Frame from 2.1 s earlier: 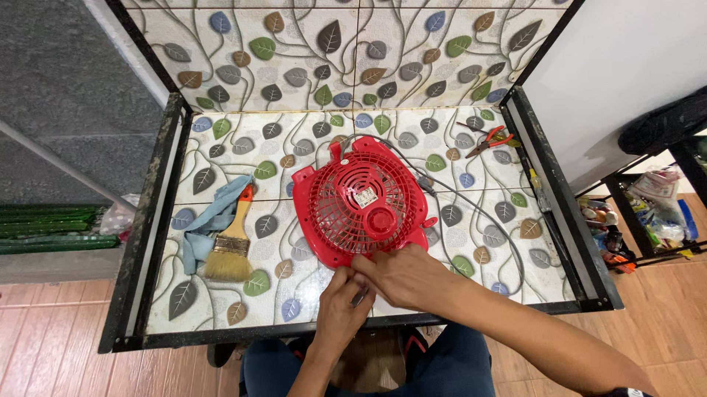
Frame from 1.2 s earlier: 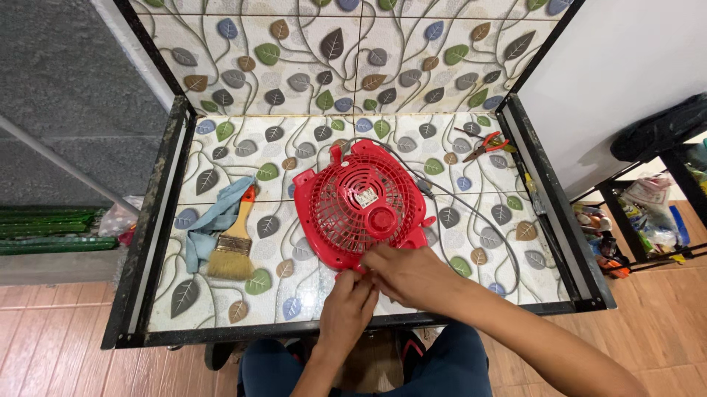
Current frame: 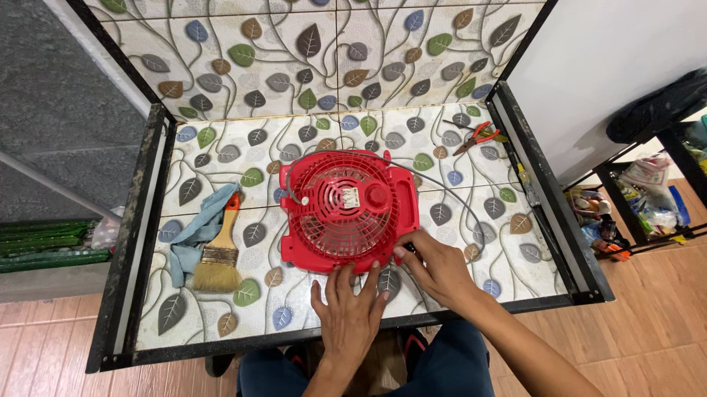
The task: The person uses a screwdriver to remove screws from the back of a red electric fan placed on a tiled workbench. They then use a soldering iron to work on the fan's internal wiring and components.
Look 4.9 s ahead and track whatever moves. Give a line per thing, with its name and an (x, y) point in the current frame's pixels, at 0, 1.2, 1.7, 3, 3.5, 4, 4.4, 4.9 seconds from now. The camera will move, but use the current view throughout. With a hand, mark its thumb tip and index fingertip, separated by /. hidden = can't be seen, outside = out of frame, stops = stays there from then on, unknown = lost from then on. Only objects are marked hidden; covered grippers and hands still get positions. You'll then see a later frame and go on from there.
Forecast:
left hand: (385, 296)/(375, 265) (383, 287)/(377, 254) (382, 272)/(380, 254) stops

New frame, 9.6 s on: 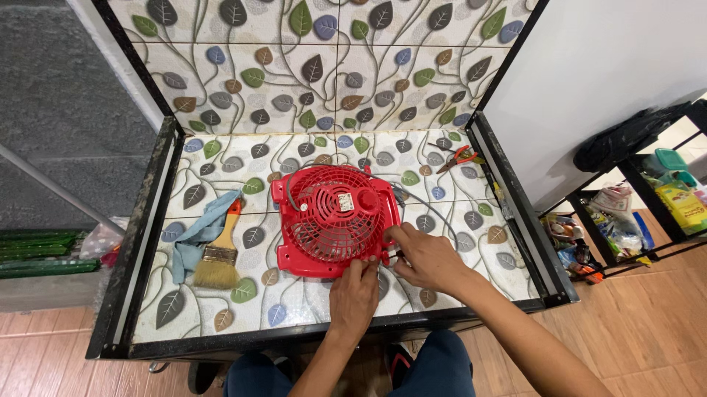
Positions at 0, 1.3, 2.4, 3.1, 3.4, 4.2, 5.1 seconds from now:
short black-handled screwdriver: (397, 254) (395, 261) (405, 251) (493, 232) hidden hidden hidden
clear and yellow tester screwdriver: (500, 196) (500, 196) (500, 196) (500, 196) (500, 196) (461, 217) (428, 220)
right hand: (396, 262)/(391, 238) (386, 263)/(391, 257) (396, 256)/(396, 251) (482, 232)/(483, 228) (492, 226)/(500, 212) (468, 222)/(468, 212) (419, 221)/(423, 216)

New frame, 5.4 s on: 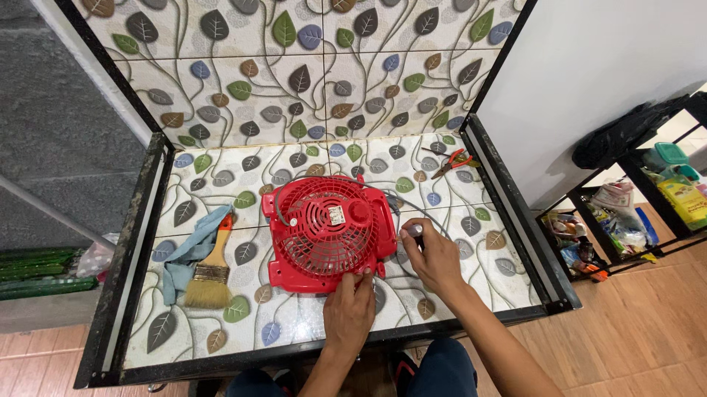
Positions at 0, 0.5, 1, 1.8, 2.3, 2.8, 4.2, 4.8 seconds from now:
clear and yellow tester screwdriver: (411, 232) (416, 227) (462, 224) (505, 230) (509, 230) (480, 224) (415, 229) (412, 229)
left hand: (370, 288)/(367, 270) (370, 288)/(367, 270) (372, 287)/(368, 272) (461, 250)/(459, 246) (457, 252)/(458, 248) (376, 238)/(364, 200) (372, 269)/(375, 255) (372, 269)/(376, 256)
right hand: (405, 234)/(409, 226) (409, 227)/(415, 219) (466, 214)/(463, 218) (516, 215)/(509, 229) (522, 216)/(515, 231) (488, 212)/(482, 217) (406, 230)/(413, 222) (402, 233)/(408, 224)

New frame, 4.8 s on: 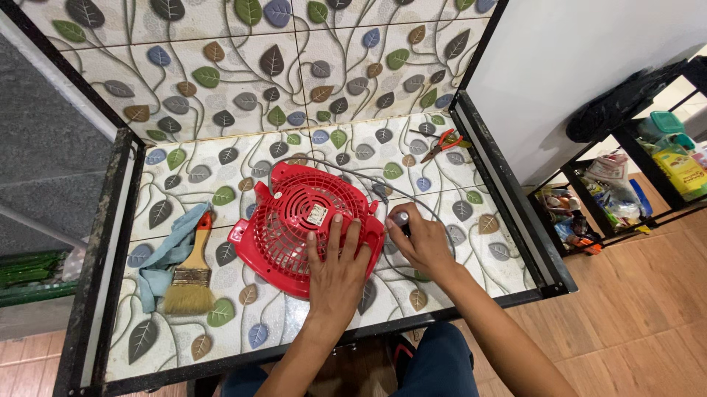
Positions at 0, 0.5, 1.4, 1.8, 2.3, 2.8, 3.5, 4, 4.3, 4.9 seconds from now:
red electric fan: (310, 229) (310, 229) (310, 230) (309, 229) (310, 229) (310, 232) (309, 231) (308, 230) (306, 233) (303, 241)
left hand: (359, 263)/(362, 249) (358, 265)/(362, 249) (361, 264)/(362, 249) (359, 264)/(363, 249) (361, 263)/(364, 247) (359, 264)/(364, 247) (359, 262)/(364, 246) (359, 263)/(363, 245) (377, 237)/(371, 219) (393, 225)/(386, 221)
right hand: (389, 224)/(395, 213) (395, 232)/(394, 218) (398, 222)/(407, 212) (394, 228)/(398, 217) (388, 215)/(397, 217) (399, 222)/(401, 213) (387, 213)/(390, 202) (394, 223)/(387, 205) (383, 207)/(385, 196) (388, 198)/(410, 196)

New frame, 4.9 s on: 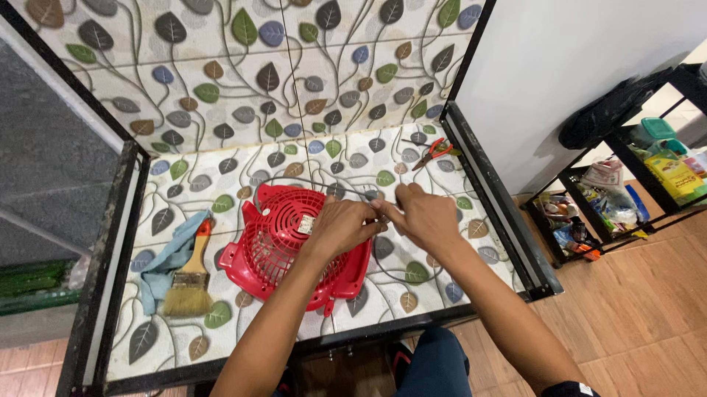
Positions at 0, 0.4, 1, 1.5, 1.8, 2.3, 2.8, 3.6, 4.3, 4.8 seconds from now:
red electric fan: (296, 247) (282, 254) stops
clear and yellow tester screwdriver: (388, 213) (371, 213) (365, 213) (367, 219) (371, 212) (368, 215) (370, 218) (369, 219) (375, 214) (370, 218)
left hand: (381, 229)/(375, 226) (364, 227)/(367, 213) (361, 233)/(358, 226) (357, 230)/(359, 223) (360, 227)/(352, 226) (363, 234)/(358, 224) (362, 232)/(359, 224) (360, 231)/(360, 219) (345, 230)/(355, 214) (350, 228)/(356, 218)
right hand: (375, 204)/(398, 202) (370, 210)/(384, 209) (361, 220)/(379, 211) (371, 225)/(369, 211) (363, 222)/(383, 213) (362, 216)/(379, 214) (365, 226)/(372, 214) (368, 224)/(368, 210) (372, 214)/(375, 205) (367, 221)/(367, 210)

